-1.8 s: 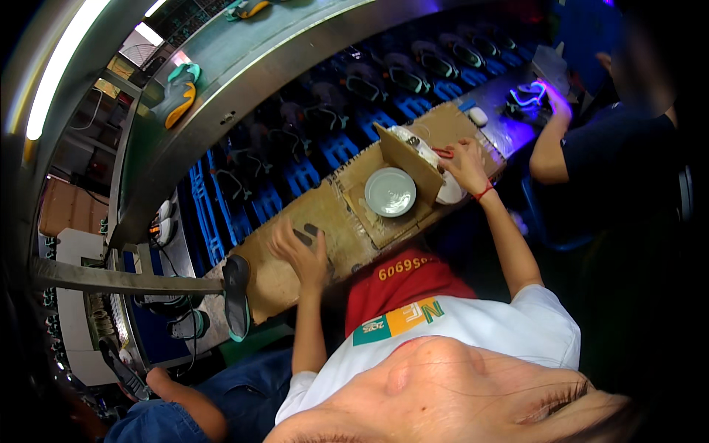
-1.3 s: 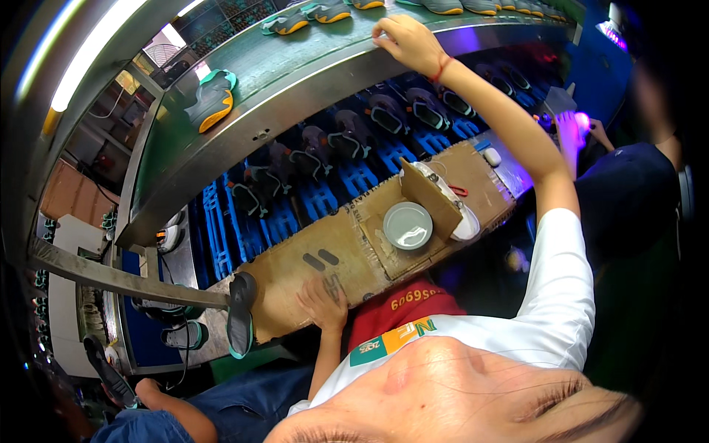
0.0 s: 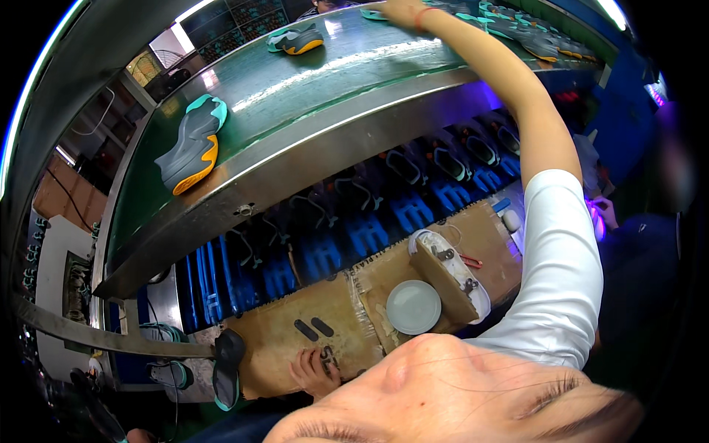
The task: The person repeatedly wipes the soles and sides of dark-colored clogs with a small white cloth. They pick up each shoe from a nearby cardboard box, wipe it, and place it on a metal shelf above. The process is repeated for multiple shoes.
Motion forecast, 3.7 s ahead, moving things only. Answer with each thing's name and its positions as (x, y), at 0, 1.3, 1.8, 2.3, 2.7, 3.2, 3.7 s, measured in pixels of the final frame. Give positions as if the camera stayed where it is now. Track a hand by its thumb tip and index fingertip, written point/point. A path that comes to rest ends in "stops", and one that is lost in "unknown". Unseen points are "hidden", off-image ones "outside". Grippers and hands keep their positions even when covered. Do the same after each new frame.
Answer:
right hand: (391, 22)/(392, 14) (437, 32)/(454, 23) (504, 57)/(511, 16) (464, 47)/(479, 9) (482, 30)/(501, 6) (527, 47)/(550, 32) (507, 42)/(525, 22)

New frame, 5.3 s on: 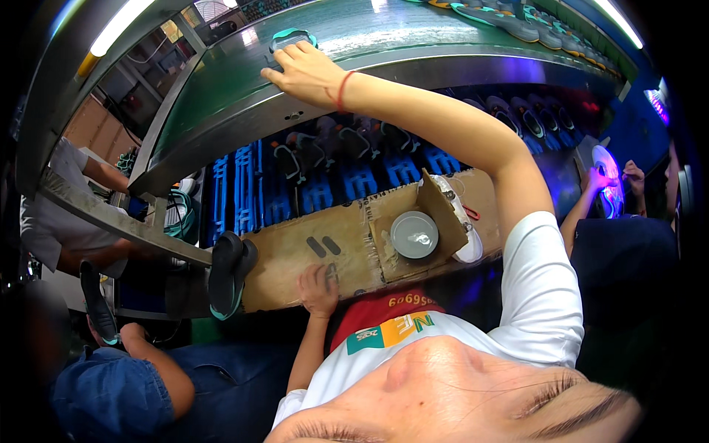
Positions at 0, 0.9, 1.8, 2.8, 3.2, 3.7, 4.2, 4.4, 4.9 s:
grey clog with teal heel and orange toe: (292, 47) (420, 30) hidden hidden hidden hidden hidden hidden hidden
pair of dark clogs with teal heels: (228, 274) (228, 274) (220, 283) (277, 258) (294, 260) stops
dark clog with teal heel: hidden hidden hidden (250, 254) (255, 259) (259, 247) (306, 231) (305, 232) (324, 247)
left hand: (332, 280)/(325, 268) (331, 282)/(325, 269) (258, 274)/(224, 267) (299, 223)/(262, 227) (283, 229)/(245, 222) (271, 242)/(236, 237) (306, 242)/(284, 230) (308, 247)/(291, 233) (326, 266)/(299, 254)
right hand: (281, 82)/(263, 70) (429, 42)/(420, 25) (394, 302)/(385, 296) (381, 311)/(372, 306) (387, 308)/(379, 302) (384, 308)/(376, 303) (364, 298)/(358, 293) (358, 290)/(351, 284) (371, 291)/(364, 284)

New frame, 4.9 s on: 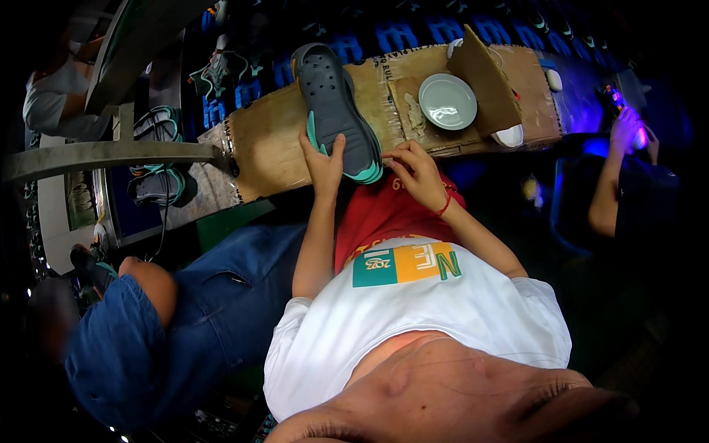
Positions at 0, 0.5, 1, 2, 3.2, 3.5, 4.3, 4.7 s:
left hand: (339, 134)/(304, 123) outside outside unknown
right hand: (395, 166)/(386, 156) (407, 183)/(417, 186) (406, 184)/(416, 187) (419, 189)/(422, 188) (418, 186)/(420, 185) (417, 186)/(420, 185) (420, 185)/(421, 184) (421, 184)/(427, 186)

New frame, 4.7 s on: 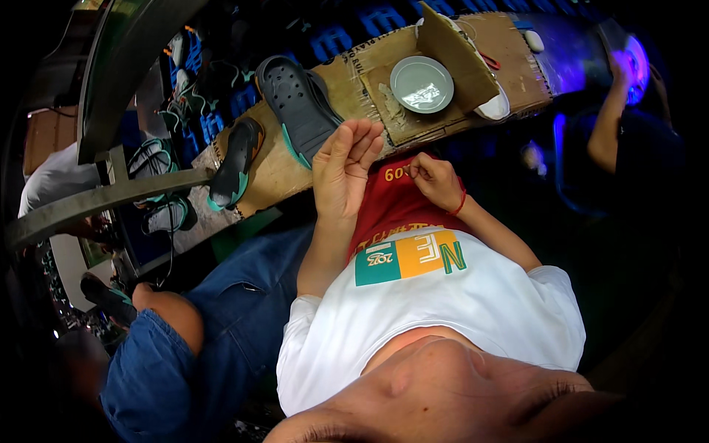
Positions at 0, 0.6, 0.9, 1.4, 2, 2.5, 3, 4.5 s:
left hand: (336, 135)/(350, 122) (345, 147)/(363, 138) (356, 152)/(371, 145) (371, 155)/(376, 147) (390, 158)/(388, 151) (398, 163)/(394, 154) (383, 159)/(391, 150) (386, 152)/(382, 135)
right hand: (412, 172)/(417, 172) (414, 155)/(418, 150) (408, 150)/(400, 135) (391, 153)/(385, 142) (399, 153)/(394, 145) (401, 156)/(407, 150) (423, 146)/(418, 144) (409, 146)/(402, 138)

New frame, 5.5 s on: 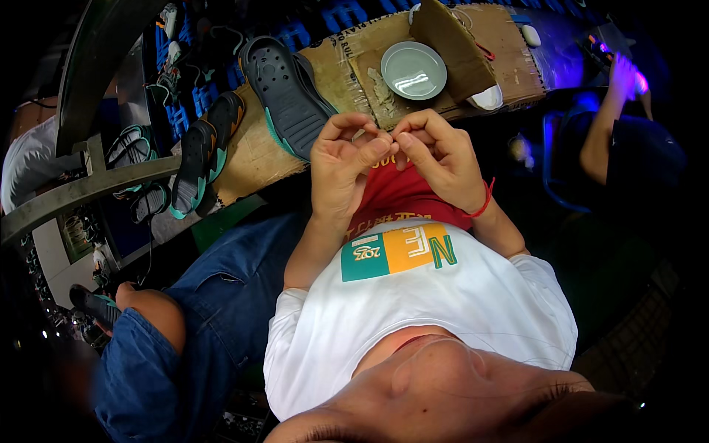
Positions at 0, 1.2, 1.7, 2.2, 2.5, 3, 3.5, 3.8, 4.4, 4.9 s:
dark clog with teal heel: (286, 96) (286, 96) (286, 96) (286, 96) (286, 96) (286, 96) (301, 97) (298, 93) (302, 82) (302, 82)
dark clog with teal heel: (224, 127) (224, 127) (224, 127) (224, 127) (232, 132) (269, 139) (277, 131) (282, 125) hidden hidden
dark clog with teal heel: (193, 167) (193, 167) (193, 163) (206, 131) (216, 143) (257, 138) (267, 135) stops
left hand: (378, 147)/(362, 118) (330, 150)/(300, 123) (212, 156)/(182, 140) (210, 125)/(191, 122) (224, 147)/(208, 150) (254, 135)/(253, 133) (263, 132)/(266, 127) (265, 126)/(268, 122) (283, 150)/(267, 144) (275, 163)/(265, 155)
right hand: (402, 141)/(397, 136) (405, 144)/(396, 148) (390, 177)/(395, 175) (388, 182)/(393, 178) (388, 185)/(393, 180) (359, 153)/(355, 132) (358, 142)/(365, 113) (369, 144)/(372, 111) (441, 138)/(440, 145) (493, 73)/(496, 67)

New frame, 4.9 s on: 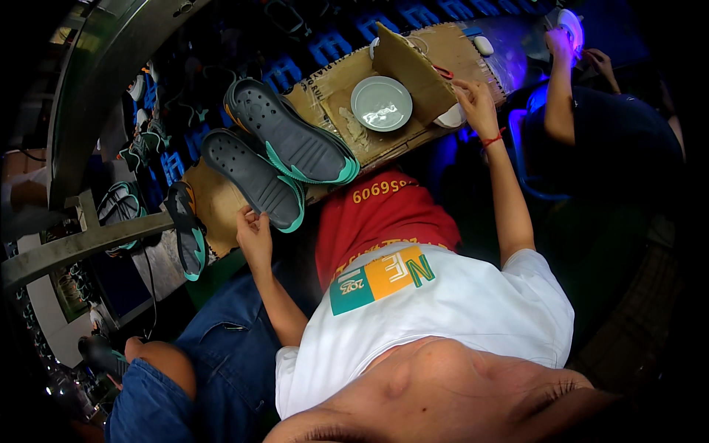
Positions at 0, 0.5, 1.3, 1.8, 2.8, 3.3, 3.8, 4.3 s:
dark clog with teal heel: (254, 179) (238, 191) (236, 187) (244, 168) (249, 211) (249, 215) (278, 151) (304, 150)
small white cloth in a metal clip: hidden (461, 49) (372, 100) (380, 114) (361, 153) (369, 169) (348, 142) (336, 114)
left hand: (263, 211)/(252, 205) (219, 217)/(247, 187) (315, 224)/(272, 171) (339, 200)/(293, 153) (362, 213)/(324, 154) (367, 207)/(331, 151) (369, 223)/(298, 149) (374, 235)/(315, 148)
right hand: (454, 91)/(456, 85) (475, 63)/(479, 53) (371, 106)/(367, 100) (382, 110)/(378, 103) (377, 155)/(368, 149) (379, 149)/(370, 150) (367, 141)/(361, 134) (357, 114)/(348, 107)

